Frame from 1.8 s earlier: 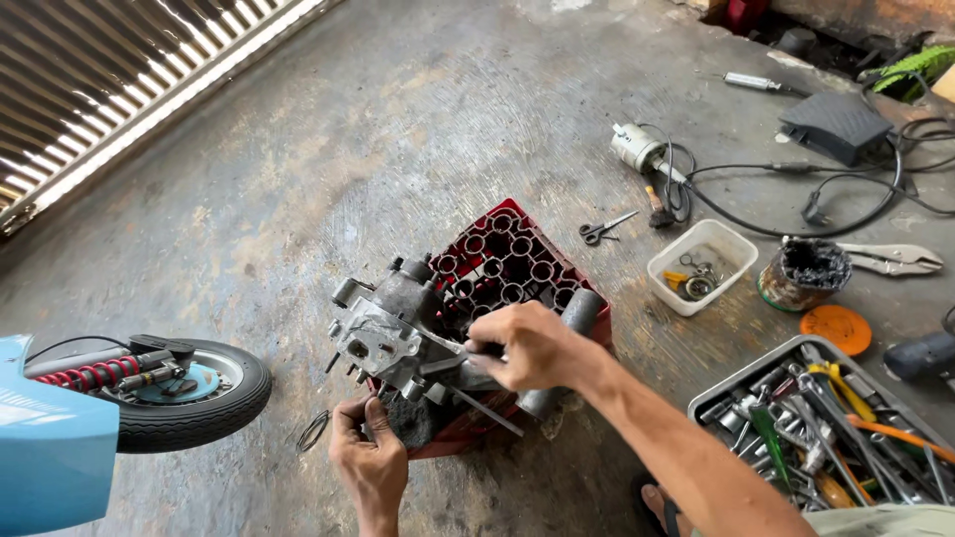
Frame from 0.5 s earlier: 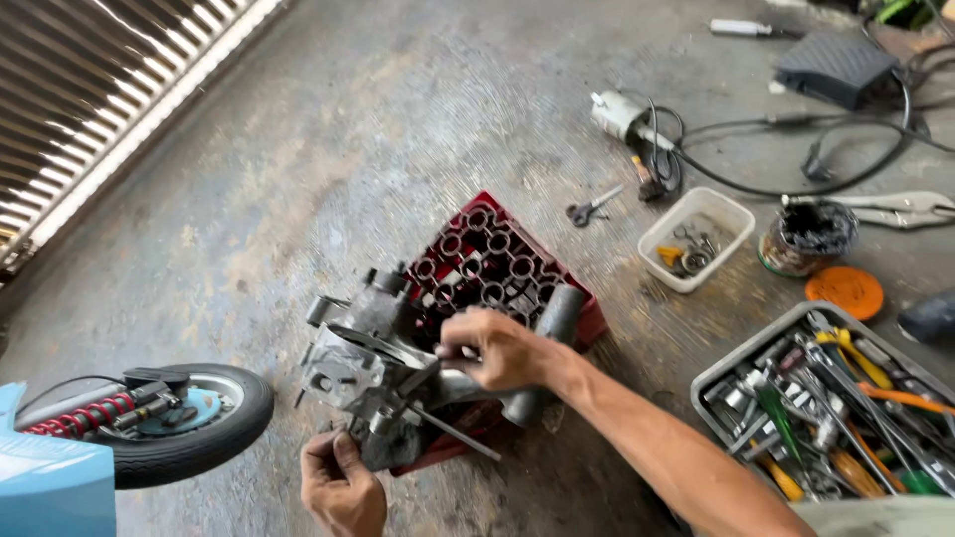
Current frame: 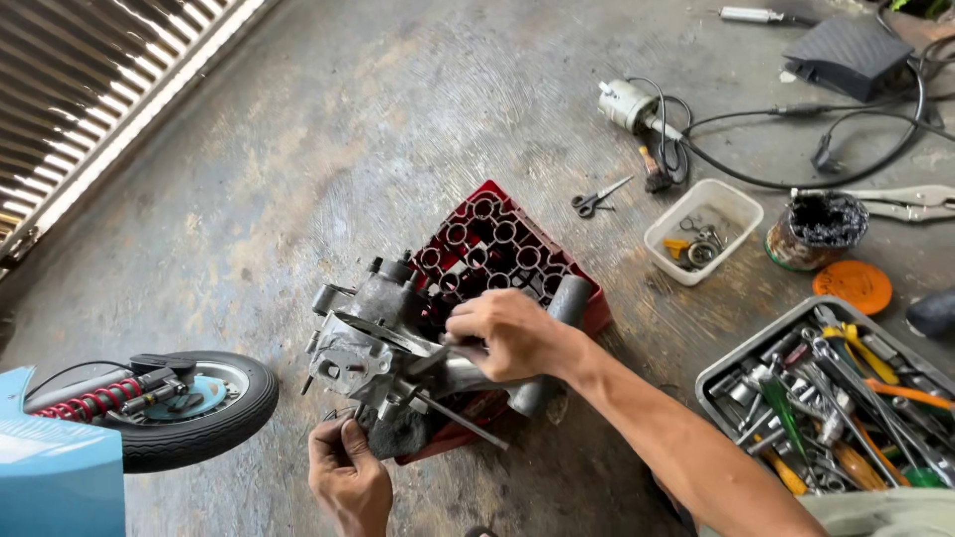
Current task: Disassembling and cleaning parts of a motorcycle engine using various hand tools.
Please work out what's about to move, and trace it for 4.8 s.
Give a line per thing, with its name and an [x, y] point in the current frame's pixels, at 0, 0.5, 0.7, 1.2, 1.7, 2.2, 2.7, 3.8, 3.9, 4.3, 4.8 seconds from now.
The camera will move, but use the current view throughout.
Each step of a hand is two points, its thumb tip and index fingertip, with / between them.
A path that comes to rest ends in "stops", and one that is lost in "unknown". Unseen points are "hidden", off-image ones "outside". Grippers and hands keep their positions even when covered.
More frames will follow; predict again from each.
flat grey sharpening stone: [430, 359] [418, 371] [413, 371] [414, 372] [425, 357] [420, 372] [412, 380] [419, 373] [416, 368] [412, 385] [431, 325]
left hand: [351, 425]/[354, 424] [353, 426]/[357, 427] [354, 425]/[356, 426] [359, 423]/[361, 427] [356, 424]/[359, 427] [355, 424]/[358, 426] [357, 424]/[359, 426] [354, 425]/[358, 427] [351, 426]/[355, 427] [353, 425]/[357, 427] [366, 415]/[374, 420]
right hand: [455, 354]/[460, 356] [445, 359]/[450, 364] [441, 362]/[451, 364] [444, 366]/[455, 370] [454, 355]/[462, 360] [446, 363]/[455, 367] [445, 378]/[455, 383] [447, 365]/[465, 367] [444, 365]/[458, 367] [454, 365]/[464, 369] [457, 335]/[461, 329]

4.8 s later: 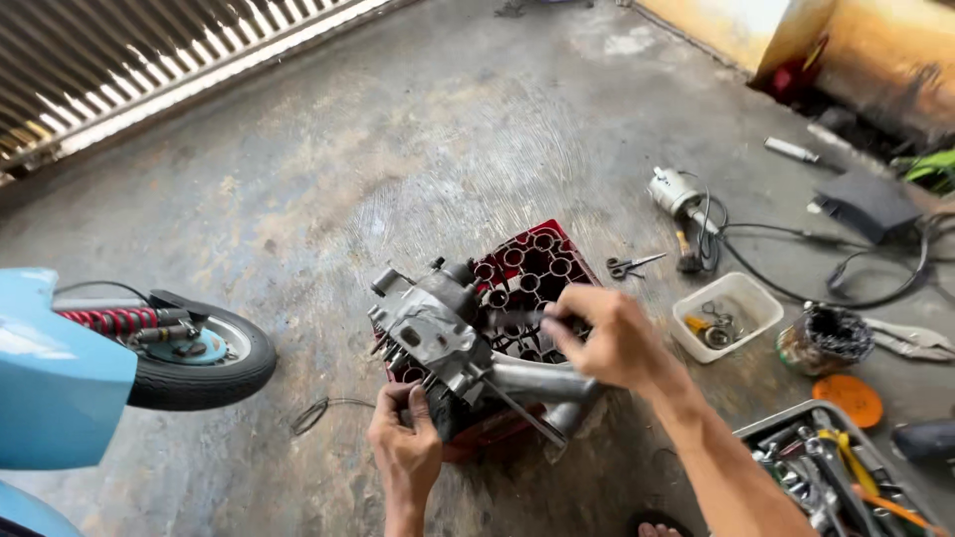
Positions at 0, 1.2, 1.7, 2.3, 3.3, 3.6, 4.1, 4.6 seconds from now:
grey metal engine crankcase: [442, 337] [415, 344] [417, 342] [413, 336] [419, 339] [420, 339] [408, 337] [411, 344]
flat grey sharpening stone: [518, 318] [437, 337] [440, 331] [458, 351] [455, 361] [453, 358] [412, 336] [417, 315]
right hand: [540, 332]/[544, 328] [461, 368]/[459, 362] [462, 368]/[463, 366] [467, 364]/[467, 364] [469, 375]/[470, 370] [467, 375]/[470, 372] [433, 347]/[437, 348] [433, 338]/[435, 343]

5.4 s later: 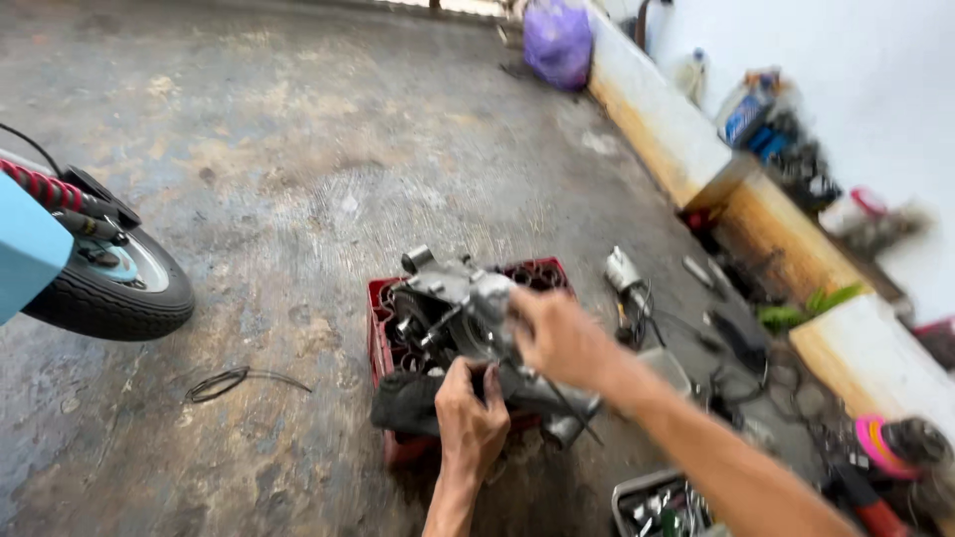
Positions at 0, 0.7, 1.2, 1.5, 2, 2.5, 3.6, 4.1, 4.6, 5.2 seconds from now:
flat grey sharpening stone: [498, 310] [490, 300] [486, 300] [487, 299] [494, 294] [492, 296] [519, 298] [522, 300] [483, 284] [502, 288]
right hand: [513, 323]/[510, 329] [508, 317]/[507, 321] [508, 314]/[508, 318] [509, 313]/[510, 317] [511, 314]/[511, 318] [513, 311]/[508, 314] [545, 308]/[549, 313] [549, 306]/[551, 311] [531, 296]/[534, 299] [546, 299]/[539, 304]

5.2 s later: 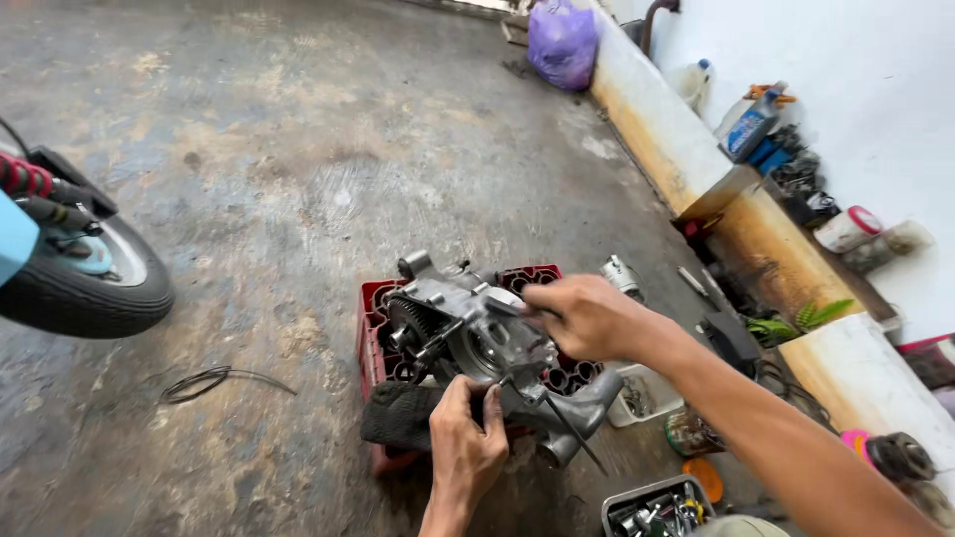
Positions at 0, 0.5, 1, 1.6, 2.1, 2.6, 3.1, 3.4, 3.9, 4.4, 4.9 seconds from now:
flat grey sharpening stone: [506, 307] [504, 304] [532, 317] [535, 321] [512, 308] [512, 304] [510, 303] [512, 305] [506, 303] stops
right hand: [552, 322]/[545, 327] [550, 318]/[543, 321] [554, 325]/[556, 330] [565, 332]/[551, 331] [560, 325]/[516, 303] [521, 323]/[522, 314] [532, 322]/[533, 323] [526, 318]/[531, 323] [520, 312]/[524, 316] [528, 319]/[530, 322] [522, 321]/[530, 326]

